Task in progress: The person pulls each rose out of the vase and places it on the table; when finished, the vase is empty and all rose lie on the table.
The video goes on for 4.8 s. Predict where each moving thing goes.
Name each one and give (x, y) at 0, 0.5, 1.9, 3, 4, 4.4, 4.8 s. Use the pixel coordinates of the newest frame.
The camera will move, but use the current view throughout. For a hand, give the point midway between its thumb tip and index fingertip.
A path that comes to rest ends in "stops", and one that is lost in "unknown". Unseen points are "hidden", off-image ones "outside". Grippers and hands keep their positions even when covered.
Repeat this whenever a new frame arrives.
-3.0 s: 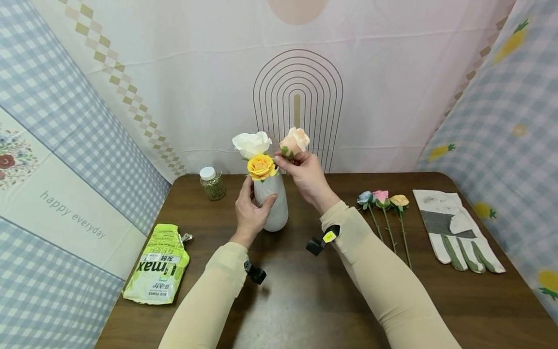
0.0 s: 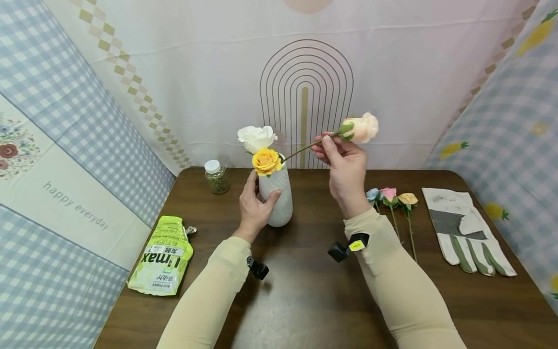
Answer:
peach rose: (360, 128) (444, 130) (364, 177) (358, 195) stops
right hand: (325, 136) (401, 134) (372, 195) (367, 212) (348, 199) (292, 174) (273, 171)

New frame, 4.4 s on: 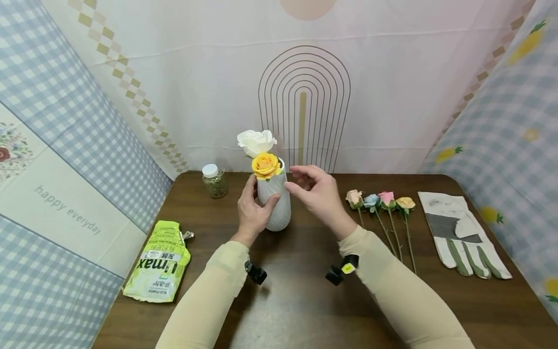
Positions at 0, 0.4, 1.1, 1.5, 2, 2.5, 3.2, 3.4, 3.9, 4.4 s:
bright yellow rose: (266, 166) (266, 166) (267, 164) (276, 161) (294, 148) (292, 149) (303, 144) (309, 142) (321, 141) (349, 137)
right hand: (292, 178) (272, 174) (267, 171) (276, 165) (285, 156) (286, 158) (288, 154) (292, 152) (301, 149) (325, 142)

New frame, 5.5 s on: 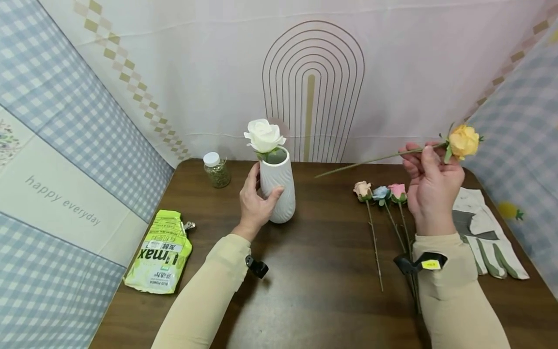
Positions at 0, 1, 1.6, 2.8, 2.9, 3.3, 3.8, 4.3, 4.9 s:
bright yellow rose: (463, 142) (379, 161) (359, 179) (349, 192) stops
white rose: (264, 136) (264, 136) (264, 136) (264, 136) (264, 136) (264, 136) (264, 136) (262, 140) (275, 133)
right hand: (426, 147) (381, 180) (361, 194) (361, 197) (359, 192) (326, 171) (280, 155) (266, 155) (272, 145)

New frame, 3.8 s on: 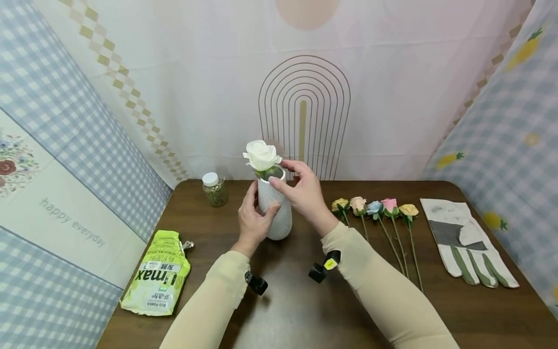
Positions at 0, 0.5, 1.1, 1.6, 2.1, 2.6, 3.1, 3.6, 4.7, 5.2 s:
white rose: (262, 155) (259, 157) (272, 151) (282, 148) (296, 147) (298, 156) (306, 156) (314, 145) (333, 150) (331, 145)
right hand: (277, 171) (263, 171) (269, 162) (279, 164) (285, 162) (284, 166) (289, 165) (292, 159) (309, 154) (303, 156)

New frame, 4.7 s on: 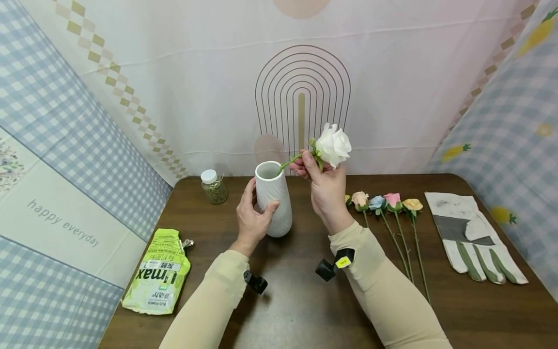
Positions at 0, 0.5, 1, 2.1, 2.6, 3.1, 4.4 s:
white rose: (332, 145) (330, 140) (332, 149) (362, 151) (454, 140) (418, 170) (328, 196)
right hand: (306, 151) (301, 152) (294, 157) (320, 146) (400, 139) (384, 183) (331, 216)

